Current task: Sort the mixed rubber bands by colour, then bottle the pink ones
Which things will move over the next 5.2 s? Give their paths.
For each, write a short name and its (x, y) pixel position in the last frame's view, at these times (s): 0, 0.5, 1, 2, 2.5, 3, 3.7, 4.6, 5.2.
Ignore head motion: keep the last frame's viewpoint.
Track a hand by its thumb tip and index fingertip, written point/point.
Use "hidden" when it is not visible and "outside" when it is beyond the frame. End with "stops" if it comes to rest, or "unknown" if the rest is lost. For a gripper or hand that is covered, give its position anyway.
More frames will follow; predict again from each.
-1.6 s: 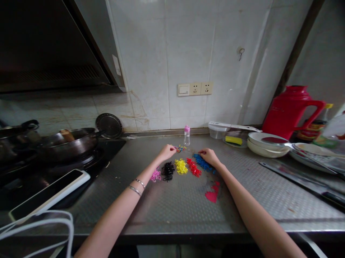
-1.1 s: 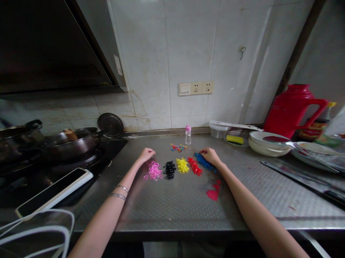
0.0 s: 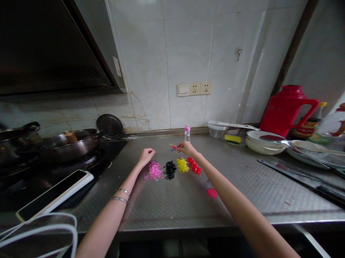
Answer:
red rubber band: hidden hidden hidden hidden hidden hidden (171, 147) (188, 156) hidden
left hand: (155, 152)/(156, 153) (156, 150)/(157, 152) (157, 151)/(158, 153) (158, 153)/(159, 155) (165, 150)/(167, 151) (173, 149)/(173, 150) (170, 148)/(171, 149) (187, 155)/(188, 156) (163, 149)/(165, 150)
right hand: (179, 148)/(177, 148) (173, 150)/(171, 148) (175, 149)/(173, 148) (205, 151)/(202, 149) (208, 152)/(204, 151) stops

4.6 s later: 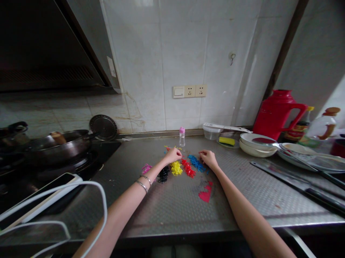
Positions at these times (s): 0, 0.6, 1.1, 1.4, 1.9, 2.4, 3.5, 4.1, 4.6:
left hand: (181, 157)/(182, 158) (157, 151)/(159, 152) (150, 155)/(152, 153) (149, 154)/(152, 152) (149, 154)/(153, 152) (149, 154)/(153, 153) (150, 155)/(153, 154) (154, 157)/(157, 155) (163, 154)/(162, 153)
right hand: (201, 155)/(198, 154) (201, 155)/(198, 154) (201, 155)/(198, 155) (197, 153)/(195, 153) (180, 150)/(180, 150) (179, 150)/(179, 148) (198, 154)/(195, 153) stops

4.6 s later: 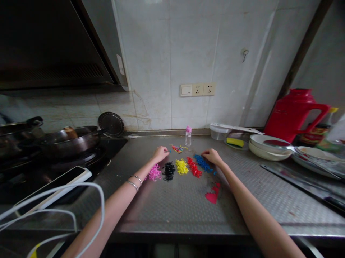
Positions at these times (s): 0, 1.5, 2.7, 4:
blue rubber band: (170, 151) (196, 155) hidden hidden
left hand: (169, 153)/(168, 152) (195, 154)/(195, 154) (158, 145)/(159, 148) (160, 146)/(161, 149)
right hand: (204, 155)/(202, 155) (204, 155)/(202, 155) (203, 154)/(201, 153) (189, 148)/(186, 145)

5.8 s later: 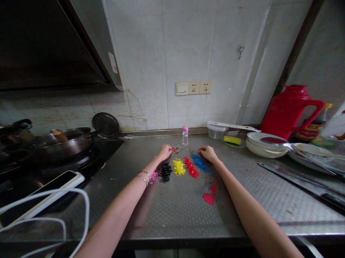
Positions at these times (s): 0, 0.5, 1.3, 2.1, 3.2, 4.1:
yellow rubber band: hidden (174, 150) (176, 159) hidden hidden hidden
left hand: (172, 151)/(174, 152) (174, 151)/(176, 154) (176, 158)/(177, 159) (158, 149)/(159, 151) (161, 151)/(162, 152) (162, 153)/(163, 154)
right hand: (201, 151)/(198, 150) (201, 151)/(198, 150) (201, 151)/(198, 151) (199, 151)/(196, 150) (181, 151)/(180, 152) (193, 149)/(191, 149)

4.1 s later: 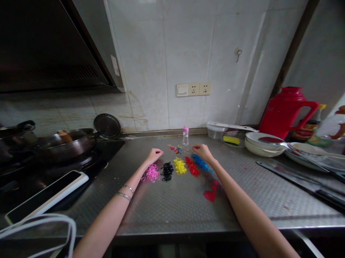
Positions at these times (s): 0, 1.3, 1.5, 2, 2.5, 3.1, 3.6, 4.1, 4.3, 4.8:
black rubber band: hidden hidden hidden hidden (175, 152) (166, 159) hidden hidden hidden hidden
left hand: (164, 153)/(164, 154) (176, 152)/(177, 153) (175, 150)/(175, 150) (174, 153)/(176, 152) (174, 153)/(175, 155) (165, 160)/(166, 159) (158, 154)/(159, 154) stops
right hand: (194, 149)/(192, 149) (200, 152)/(198, 151) (200, 152)/(198, 152) (200, 152)/(198, 151) (200, 152)/(198, 151) (200, 152)/(198, 152) (194, 150)/(193, 150) (179, 153)/(179, 149) (180, 151)/(178, 148) (185, 151)/(182, 147)

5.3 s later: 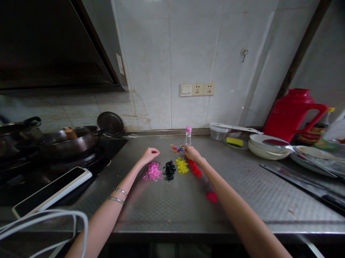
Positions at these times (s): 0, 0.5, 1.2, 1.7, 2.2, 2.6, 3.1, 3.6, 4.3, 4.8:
red rubber band: (184, 150) (194, 151) hidden hidden hidden hidden hidden hidden hidden hidden
red rubber band: hidden hidden hidden hidden hidden hidden hidden (178, 150) (190, 157) hidden
left hand: (160, 153)/(160, 154) (160, 154)/(161, 154) (168, 153)/(169, 154) (181, 152)/(180, 154) (182, 151)/(181, 154) (181, 151)/(181, 154) (178, 151)/(181, 152) (177, 150)/(178, 151) (189, 155)/(191, 157) (178, 148)/(178, 152)
right hand: (186, 151)/(182, 147) (200, 152)/(195, 151) (206, 154)/(202, 152) stops

